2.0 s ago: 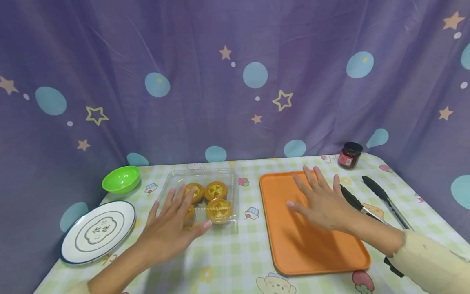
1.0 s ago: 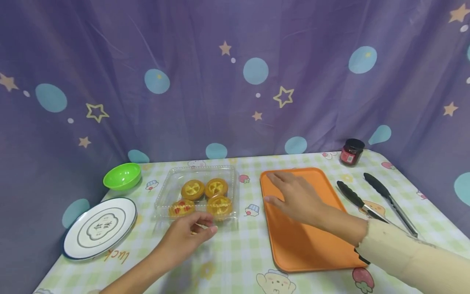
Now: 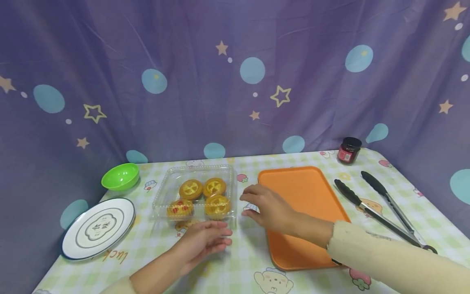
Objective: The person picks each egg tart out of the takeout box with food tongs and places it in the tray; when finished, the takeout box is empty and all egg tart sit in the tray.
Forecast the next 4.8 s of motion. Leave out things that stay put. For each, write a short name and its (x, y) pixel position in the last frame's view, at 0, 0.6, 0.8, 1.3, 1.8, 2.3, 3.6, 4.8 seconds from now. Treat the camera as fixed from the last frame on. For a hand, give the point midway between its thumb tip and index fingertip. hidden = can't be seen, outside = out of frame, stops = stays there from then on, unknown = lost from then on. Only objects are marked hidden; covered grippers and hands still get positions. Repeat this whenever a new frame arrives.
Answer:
left hand: (222, 227) (225, 222) (225, 219) (227, 217) stops
right hand: (236, 208) (228, 217) (228, 217) (230, 217) (231, 217) (232, 217) (228, 213) (217, 172)

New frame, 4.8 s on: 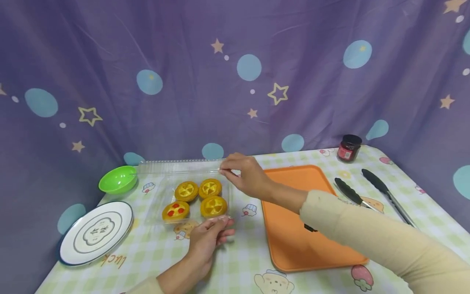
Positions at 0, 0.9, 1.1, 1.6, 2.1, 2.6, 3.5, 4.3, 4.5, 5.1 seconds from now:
clear plastic takeout box with hinged lid: (191, 186) (191, 177) (191, 176) (193, 174) stops
right hand: (214, 174) (215, 140) (216, 135) (218, 126) (219, 120) (221, 122) (237, 138) (278, 157) (293, 162) (343, 174)

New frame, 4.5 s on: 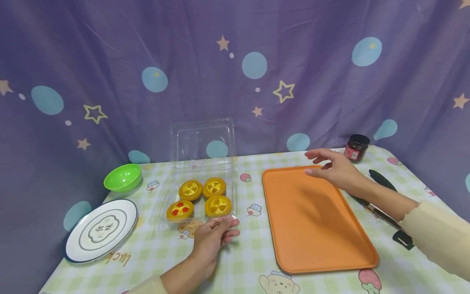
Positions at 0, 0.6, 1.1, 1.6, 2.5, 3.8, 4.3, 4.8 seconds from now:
black-tipped metal food tongs: (388, 211) (388, 211) (388, 211) (392, 208) (382, 194) (334, 175) (318, 174) (295, 173)
left hand: (228, 218) (228, 218) (228, 217) (228, 218) (226, 222) (147, 194) (153, 207) (152, 208)
right hand: (299, 163) (351, 175) (387, 198) (391, 213) (381, 198) (333, 175) (318, 177) (292, 176)

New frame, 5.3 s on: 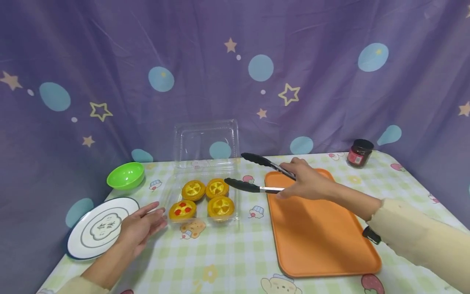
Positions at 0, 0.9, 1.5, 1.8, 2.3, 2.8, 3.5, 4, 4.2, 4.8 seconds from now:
black-tipped metal food tongs: (275, 180) (249, 186) (244, 188) (242, 188) (238, 189) (236, 189) (235, 187) (234, 190) stops
right hand: (273, 180) (249, 187) (242, 191) (241, 196) (237, 195) (231, 191) (233, 192) (230, 193) (231, 196) (231, 197)

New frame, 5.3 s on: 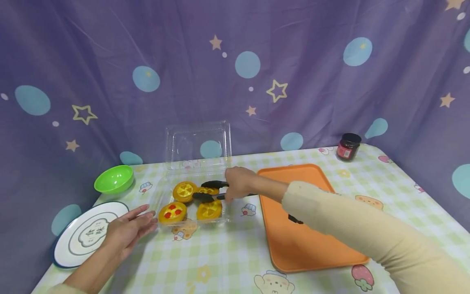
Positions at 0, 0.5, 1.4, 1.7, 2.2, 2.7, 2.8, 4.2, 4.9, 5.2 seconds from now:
black-tipped metal food tongs: (224, 190) (229, 190) (229, 189) (232, 190) (231, 193) (232, 191) (231, 191) (251, 178) (285, 180) (294, 183)
egg tart with yellow fruit pieces: (207, 192) (210, 190) (206, 190) (210, 191) (211, 193) (211, 193) (210, 193) (222, 177) (254, 175) (263, 178)
right hand: (225, 197) (232, 194) (234, 197) (236, 197) (232, 202) (235, 196) (236, 195) (257, 189) (281, 184) (292, 193)

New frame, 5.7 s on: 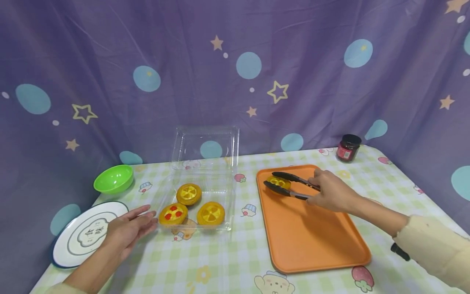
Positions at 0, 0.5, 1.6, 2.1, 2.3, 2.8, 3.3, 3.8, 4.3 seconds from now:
black-tipped metal food tongs: (304, 189) (305, 190) (274, 184) (256, 184) (252, 185) (246, 191) (238, 197) (236, 203) (237, 203)
right hand: (303, 199) (303, 200) (273, 186) (255, 186) (252, 187) (245, 196) (239, 204) (235, 207) (237, 209)

